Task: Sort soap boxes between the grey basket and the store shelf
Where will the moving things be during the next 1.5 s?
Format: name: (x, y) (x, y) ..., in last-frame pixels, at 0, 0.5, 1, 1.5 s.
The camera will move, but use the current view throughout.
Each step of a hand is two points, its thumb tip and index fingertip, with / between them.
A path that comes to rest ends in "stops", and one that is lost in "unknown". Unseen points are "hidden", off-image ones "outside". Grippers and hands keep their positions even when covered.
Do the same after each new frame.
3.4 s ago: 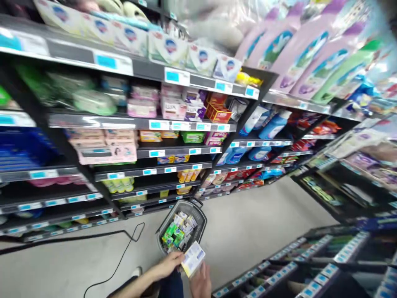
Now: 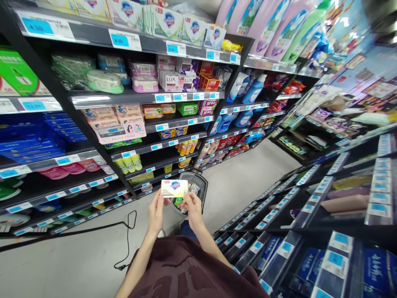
white and yellow soap box: (174, 189) (179, 190) (180, 195) (179, 196)
left hand: (162, 194)/(166, 188) (169, 199)/(168, 188) (170, 199)/(169, 189) (175, 208)/(167, 194)
right hand: (185, 193)/(184, 198) (194, 188)/(181, 189) (190, 192)/(186, 185) (192, 191)/(190, 189)

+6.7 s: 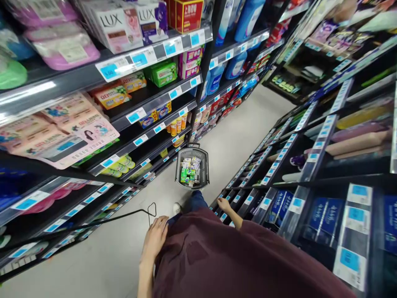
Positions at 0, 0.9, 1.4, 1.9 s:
left hand: (166, 225)/(170, 219) (186, 204)/(189, 200) (199, 183)/(200, 182) (204, 177)/(204, 177)
right hand: (212, 200)/(212, 199) (212, 193)/(213, 192) (209, 181)/(210, 173) (201, 172)/(202, 164)

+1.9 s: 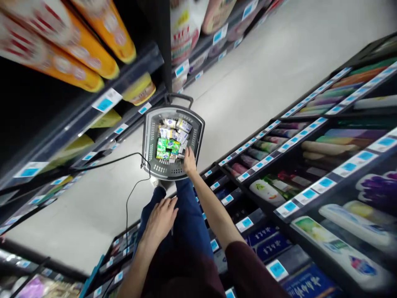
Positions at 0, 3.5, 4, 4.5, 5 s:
right hand: (181, 163)/(186, 147) outside outside outside outside

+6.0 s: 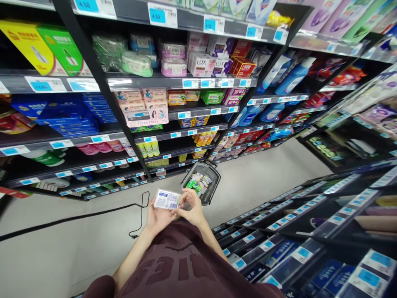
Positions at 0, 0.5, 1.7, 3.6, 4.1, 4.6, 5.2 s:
white, pink and green soap box: (167, 200) (170, 196) (174, 195) outside outside outside hidden
left hand: (156, 197)/(174, 196) (176, 203)/(163, 187) (176, 203)/(166, 187) outside outside (243, 57)/(251, 40) (177, 198)/(179, 200)
right hand: (173, 210)/(181, 192) (177, 198)/(177, 193) (183, 192)/(181, 194) unknown

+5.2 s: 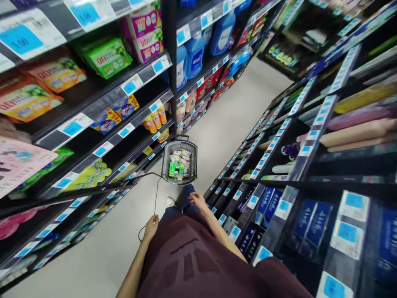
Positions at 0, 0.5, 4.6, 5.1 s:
green soap pack: (176, 169) (176, 169) hidden (135, 216)
left hand: (157, 218)/(161, 215) (182, 199)/(184, 198) unknown

